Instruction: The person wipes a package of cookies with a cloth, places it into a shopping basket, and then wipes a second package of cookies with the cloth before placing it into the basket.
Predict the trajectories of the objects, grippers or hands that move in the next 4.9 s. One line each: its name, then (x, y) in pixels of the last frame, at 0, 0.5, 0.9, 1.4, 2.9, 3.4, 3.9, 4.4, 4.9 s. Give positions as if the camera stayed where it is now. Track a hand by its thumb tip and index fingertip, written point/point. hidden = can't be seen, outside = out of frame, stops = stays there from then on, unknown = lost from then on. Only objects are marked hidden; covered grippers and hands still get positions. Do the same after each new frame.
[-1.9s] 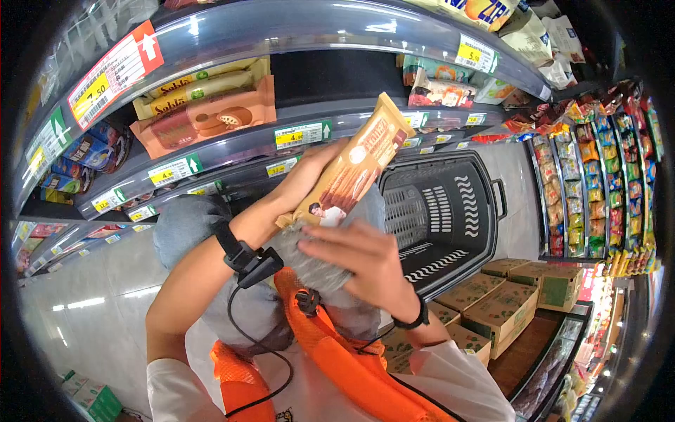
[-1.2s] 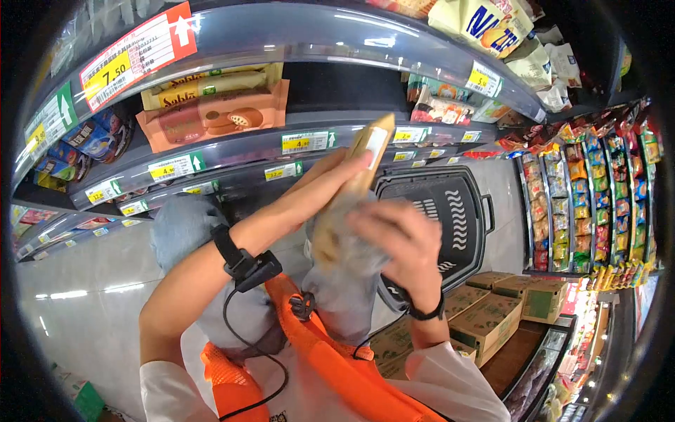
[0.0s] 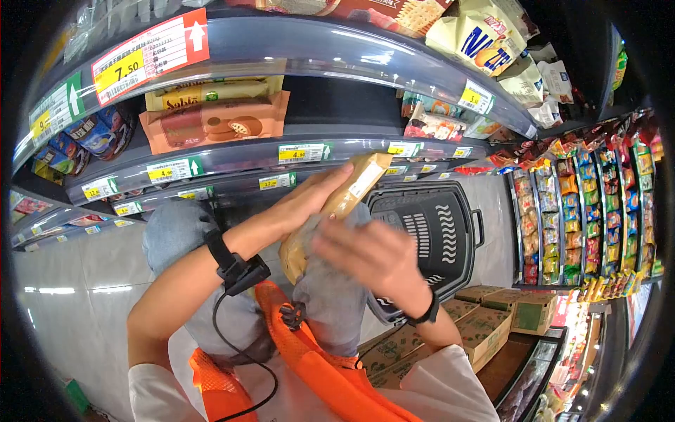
tan cookie package: (332, 213) (326, 215) (324, 217) (342, 198) (341, 201) (328, 178) (329, 185) (329, 198) (346, 220)
gray cloth: (322, 241) (305, 272) (318, 249) (338, 231) (315, 287) (326, 270) (357, 218) (366, 174) (399, 158)
left hand: (347, 161)/(360, 175) (337, 165)/(352, 180) (335, 169)/(350, 181) (336, 161)/(357, 166) (330, 165)/(364, 186) (330, 128)/(354, 155) (323, 128)/(353, 164) (339, 158)/(355, 177) (345, 175)/(358, 198)
right hand: (351, 257)/(328, 237) (328, 271)/(301, 260) (339, 261)/(310, 245) (346, 234)/(325, 215) (327, 286)/(299, 280) (337, 283)/(321, 277) (357, 228)/(344, 219) (364, 177)/(360, 151) (395, 165)/(398, 131)

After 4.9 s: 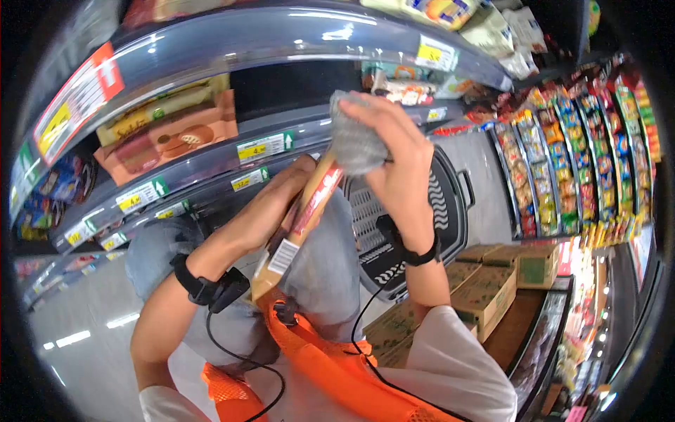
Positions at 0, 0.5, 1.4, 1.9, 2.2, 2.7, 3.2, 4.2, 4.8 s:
tan cookie package: (304, 216) (374, 180) (371, 222) (356, 221) (353, 222) (357, 226) (357, 226) hidden hidden
gray cloth: (356, 135) (392, 195) (386, 214) (355, 218) (355, 220) (361, 216) (408, 164) (296, 58) (312, 231)
green Franzzi cookie package: hidden (290, 46) (290, 46) (290, 46) (290, 46) (290, 46) (290, 46) (281, 56) (313, 180)
left hand: (303, 164)/(324, 185) (329, 162)/(324, 161) (341, 182)/(341, 180) (326, 162)/(332, 175) (315, 151)/(330, 172) (315, 153)/(327, 172) (312, 167)/(325, 185) (268, 140)/(289, 148) (298, 160)/(312, 150)
right hand: (354, 142)/(348, 106) (390, 208)/(385, 182) (375, 228)/(382, 224) (351, 225)/(353, 211) (350, 228)/(349, 214) (353, 221)/(361, 210) (393, 160)/(397, 161) (284, 73)/(294, 38) (322, 218)/(294, 187)

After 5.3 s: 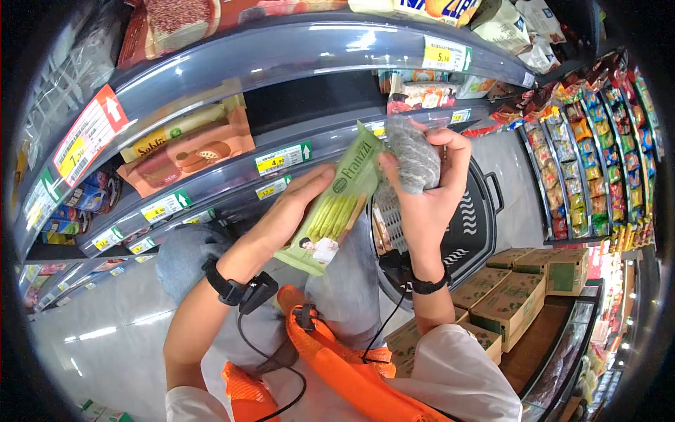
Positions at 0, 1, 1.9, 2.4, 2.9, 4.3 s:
gray cloth: (411, 155) (345, 210) (310, 266) (372, 143) (353, 164) (256, 260)
green Franzzi cookie package: (335, 200) (333, 204) (327, 192) (329, 204) (324, 205) (251, 195)
left hand: (328, 170)/(350, 173) (325, 174)/(346, 179) (310, 166)/(330, 154) (324, 169)/(348, 159) (319, 166)/(341, 159) (231, 164)/(272, 143)
right hand: (379, 159)/(422, 138) (355, 223)/(332, 202) (312, 280)/(290, 278) (379, 164)/(362, 137) (369, 182)/(349, 156) (281, 285)/(247, 267)

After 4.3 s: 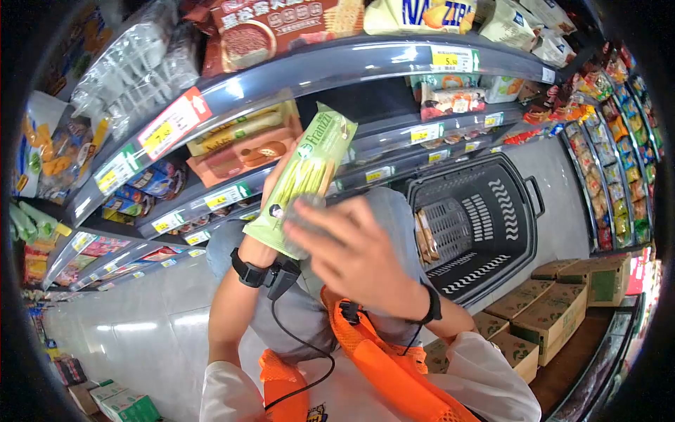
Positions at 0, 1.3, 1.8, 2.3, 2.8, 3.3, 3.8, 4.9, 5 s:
gray cloth: (303, 224) (168, 246) (185, 247) (230, 157) (227, 162) (201, 241) (202, 255) (198, 217) (203, 257)
green Franzzi cookie package: (303, 179) (198, 228) (199, 209) (205, 209) (207, 214) (203, 204) stops
left hand: (288, 154)/(320, 139) (182, 230)/(199, 211) (178, 188)/(204, 176) (191, 193)/(212, 177) (189, 185)/(221, 176) (185, 183)/(199, 160) (183, 183)/(207, 172) (177, 188)/(208, 175) (181, 186)/(214, 174)
right hand: (322, 249)/(295, 226) (191, 262)/(175, 256) (207, 260)/(187, 259) (233, 158)/(215, 144) (236, 165)/(218, 143) (213, 258)/(192, 252) (217, 271)/(201, 268) (222, 234)/(197, 227) (224, 265)/(202, 266)

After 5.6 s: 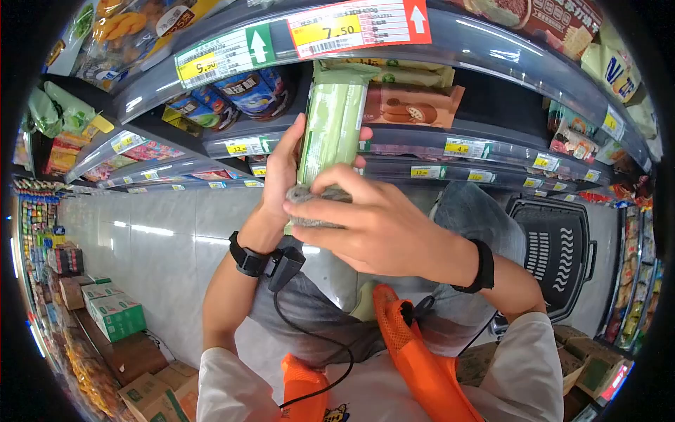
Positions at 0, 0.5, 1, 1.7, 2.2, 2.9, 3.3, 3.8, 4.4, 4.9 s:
gray cloth: (314, 206) (383, 106) (316, 211) (309, 231) (316, 197) (304, 220) (370, 101) (318, 212) (317, 222) (334, 168)
green Franzzi cookie package: (330, 142) (341, 165) (336, 144) (328, 150) (332, 154) (337, 156) (334, 174) (319, 148) (335, 161) (337, 170)
left hand: (298, 114)/(353, 112) (318, 120)/(361, 127) (306, 113)/(357, 111) (309, 113)/(362, 127) (311, 117)/(356, 129) (319, 124)/(358, 130) (321, 129)/(352, 123) (326, 119)/(333, 103) (308, 118)/(354, 126) (314, 123)/(353, 130)
right hand: (334, 233)/(304, 233) (391, 131)/(368, 106) (340, 240)/(331, 235) (325, 249)/(308, 246) (336, 226)/(318, 219) (328, 242)/(314, 232) (382, 132)/(365, 108) (340, 243)/(333, 239) (343, 251)/(332, 245) (353, 198)/(336, 185)

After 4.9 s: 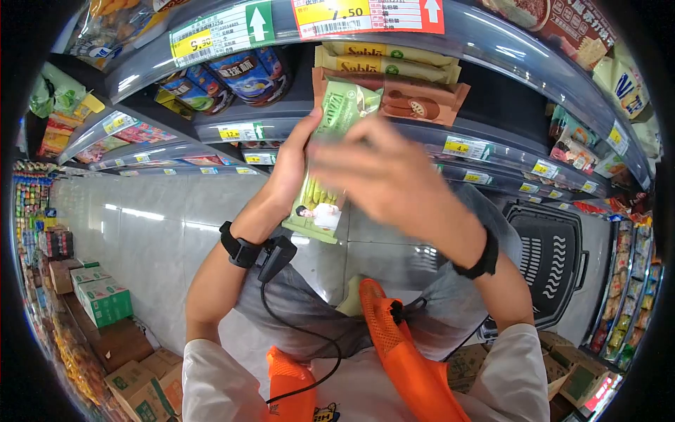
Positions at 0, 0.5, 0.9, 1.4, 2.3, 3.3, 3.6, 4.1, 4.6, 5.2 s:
gray cloth: (329, 158) (358, 103) (337, 125) (328, 204) (331, 188) (556, 333) (539, 281) (489, 254) (519, 251) (490, 78)
green Franzzi cookie package: (332, 161) (326, 148) (336, 156) (311, 140) (299, 139) (520, 282) (613, 305) (525, 244) (550, 248) hidden
left hand: (311, 110)/(352, 121) (308, 102)/(353, 108) (306, 107)/(348, 104) (297, 93)/(343, 95) (289, 86)/(333, 94) (514, 315)/(543, 269) (523, 263)/(522, 258) (510, 226)/(509, 222) (526, 233)/(526, 224) (462, 148)/(469, 148)
right hand: (348, 191)/(330, 177) (375, 136)/(353, 108) (358, 155)/(339, 113) (342, 236)/(338, 228) (339, 211)/(338, 207) (574, 297)/(556, 272) (540, 259)/(535, 260) (486, 248)/(491, 250) (515, 249)/(520, 245) (485, 57)/(493, 39)

